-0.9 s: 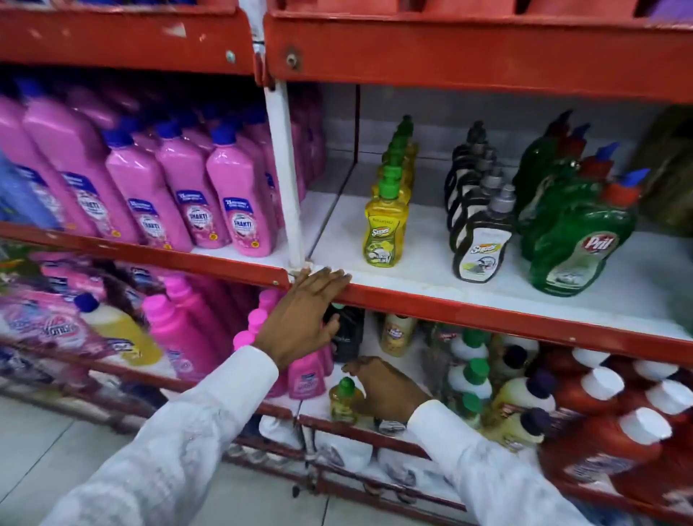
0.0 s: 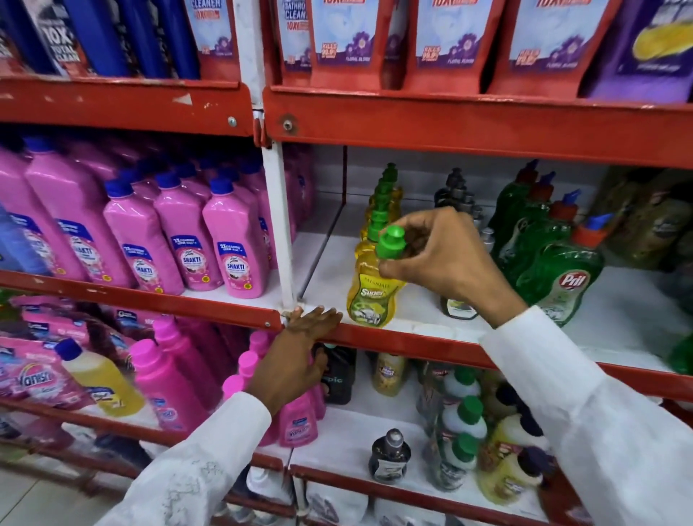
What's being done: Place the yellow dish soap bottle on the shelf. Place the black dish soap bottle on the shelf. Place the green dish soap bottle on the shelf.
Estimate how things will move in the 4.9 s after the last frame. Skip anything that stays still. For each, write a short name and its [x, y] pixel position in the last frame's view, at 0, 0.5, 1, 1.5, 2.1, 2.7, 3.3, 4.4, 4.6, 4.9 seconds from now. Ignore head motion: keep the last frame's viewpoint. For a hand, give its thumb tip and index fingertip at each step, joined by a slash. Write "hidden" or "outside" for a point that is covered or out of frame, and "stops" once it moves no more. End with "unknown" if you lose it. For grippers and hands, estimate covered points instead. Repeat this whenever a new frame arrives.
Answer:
black dish soap bottle with grey cap: [390, 458] [390, 458] [390, 458] [396, 455] [488, 300] [472, 302] stops
green Pril dish soap bottle: [682, 356] [682, 356] [682, 356] [682, 356] [682, 356] [682, 356] outside [581, 307] [577, 306] [572, 305]
left hand: [319, 351]/[340, 312] [328, 356]/[339, 311] [383, 371]/[394, 335] [383, 369]/[395, 330] [391, 369]/[396, 334] [433, 384]/[440, 342] [503, 402]/[520, 351] [534, 356]/[537, 323] [547, 340]/[543, 306] [549, 339]/[538, 313]
right hand: [375, 269]/[383, 245] [364, 269]/[376, 238] [416, 404]/[411, 390] [396, 449]/[392, 436] [487, 277]/[493, 243] [486, 286]/[499, 247] [689, 327]/outside [562, 328]/[610, 311] [598, 344]/[598, 313] [590, 343]/[583, 318]

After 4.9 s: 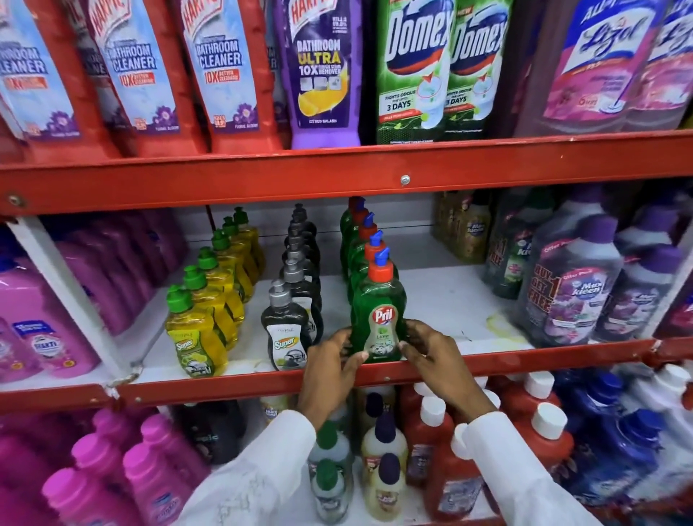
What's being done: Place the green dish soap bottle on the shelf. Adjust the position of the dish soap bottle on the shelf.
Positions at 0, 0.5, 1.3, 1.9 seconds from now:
black dish soap bottle with grey cap: [285, 330] [285, 330] [300, 330] [298, 329]
left hand: [367, 350]/[359, 327] [361, 356]/[354, 328] [281, 360]/[282, 338] [267, 363]/[269, 337]
right hand: [402, 344]/[397, 323] [408, 341]/[415, 315] [316, 353]/[314, 333] [316, 348]/[322, 330]

